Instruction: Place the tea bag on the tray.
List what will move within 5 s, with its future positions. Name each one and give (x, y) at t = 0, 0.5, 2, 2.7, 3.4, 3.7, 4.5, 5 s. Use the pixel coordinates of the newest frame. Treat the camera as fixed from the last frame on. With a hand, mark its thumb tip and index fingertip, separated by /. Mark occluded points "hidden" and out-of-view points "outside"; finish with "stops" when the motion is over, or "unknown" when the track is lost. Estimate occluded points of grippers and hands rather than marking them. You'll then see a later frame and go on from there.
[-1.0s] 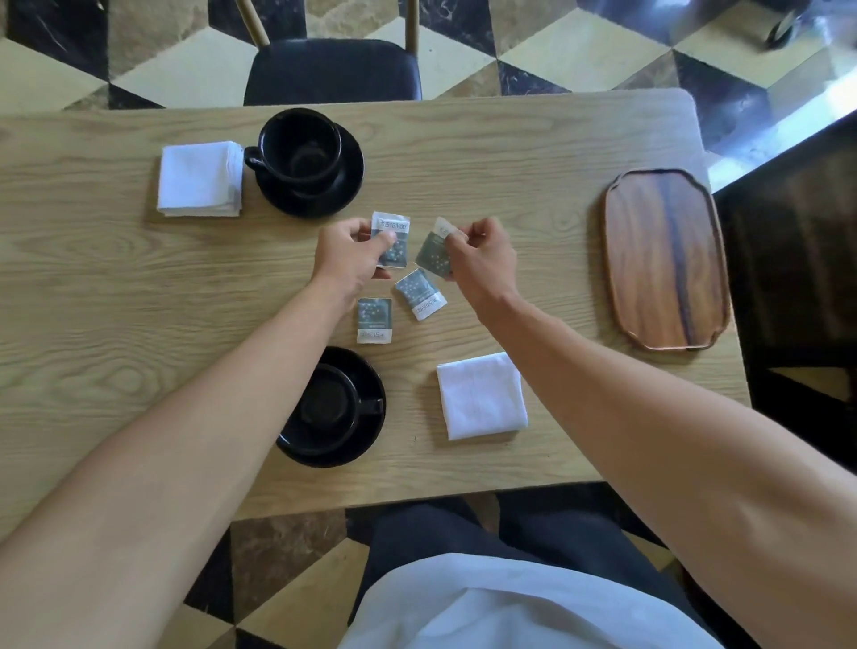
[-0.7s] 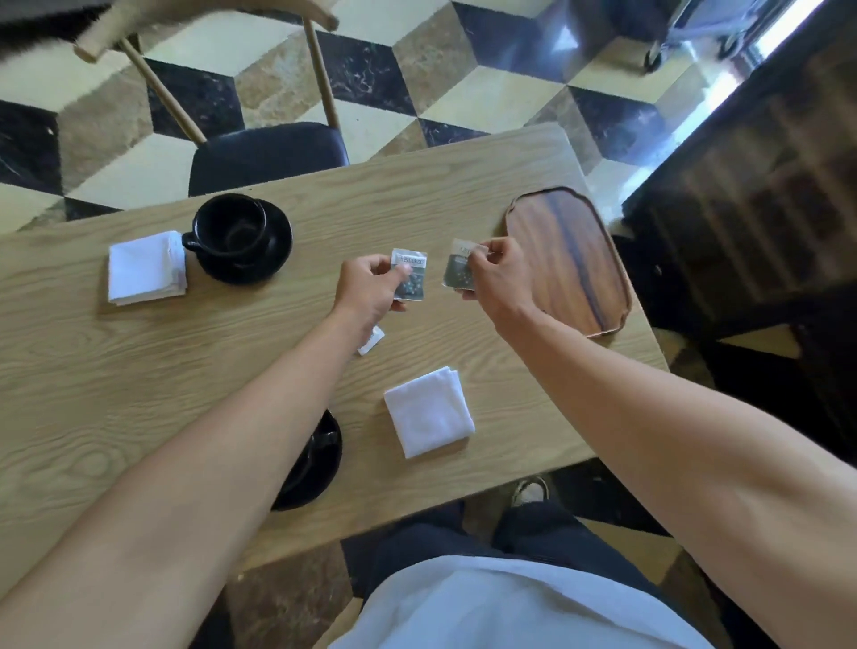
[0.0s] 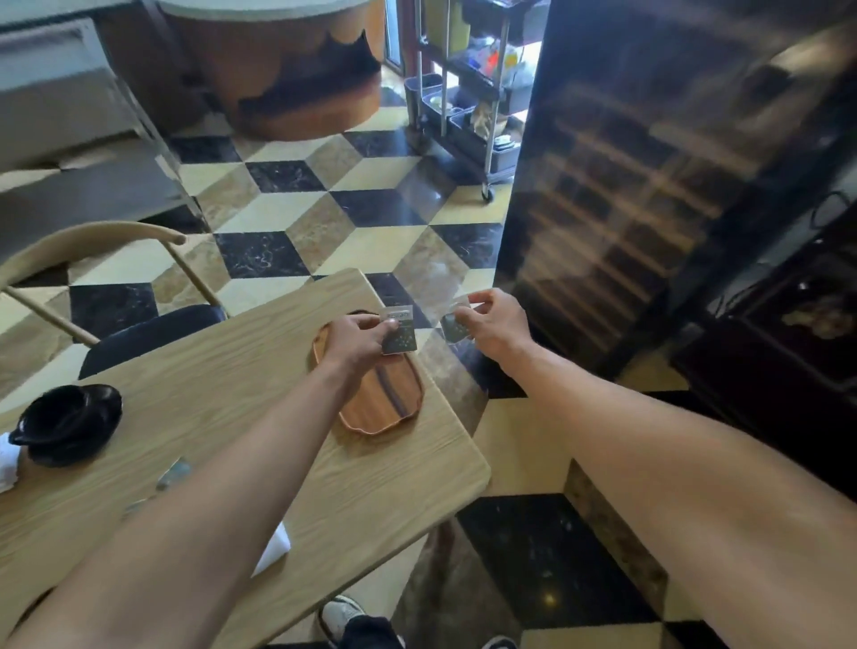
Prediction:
green and white tea bag: (398, 329) (449, 266) (319, 284) (342, 362) (373, 390) stops
green and white tea bag: (455, 321) (508, 257) (347, 248) (327, 328) (356, 353) stops
left hand: (400, 324)/(398, 328) (451, 258)/(451, 265) (317, 279)/(317, 285) (339, 363)/(341, 363) (370, 395)/(372, 404) (371, 397)/(364, 406) (231, 477)/(232, 478) (163, 515)/(129, 523)
right hand: (458, 306)/(469, 302) (511, 244)/(514, 245) (343, 240)/(339, 237) (321, 326)/(316, 325) (350, 348)/(348, 343) (350, 350)/(339, 343) (225, 413)/(218, 432) (189, 470)/(168, 498)

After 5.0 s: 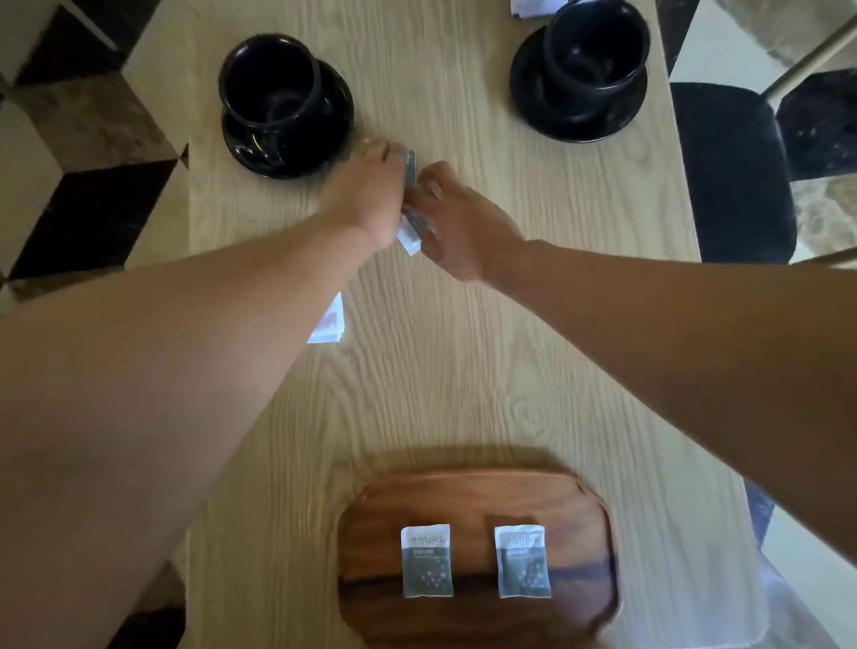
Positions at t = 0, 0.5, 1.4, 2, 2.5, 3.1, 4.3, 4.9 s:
green and white tea bag: (408, 170) (398, 171) (384, 487) (420, 575) (425, 581) (427, 569) (438, 559) (441, 556)
green and white tea bag: (412, 230) (425, 228) (497, 450) (540, 548) (523, 565) (519, 552) (505, 545) (501, 542)
left hand: (383, 196)/(392, 157) (389, 179)/(383, 189) (385, 509)/(383, 463) (398, 554)/(406, 553) (400, 553)/(401, 573) (402, 543)/(398, 555) (450, 554)/(435, 562) (450, 546)/(435, 553)
right hand: (427, 233)/(400, 204) (438, 227)/(434, 204) (512, 448)/(513, 449) (552, 544)/(552, 555) (531, 560)/(549, 555) (530, 552)/(550, 542) (500, 558)/(522, 544) (502, 553)/(520, 540)

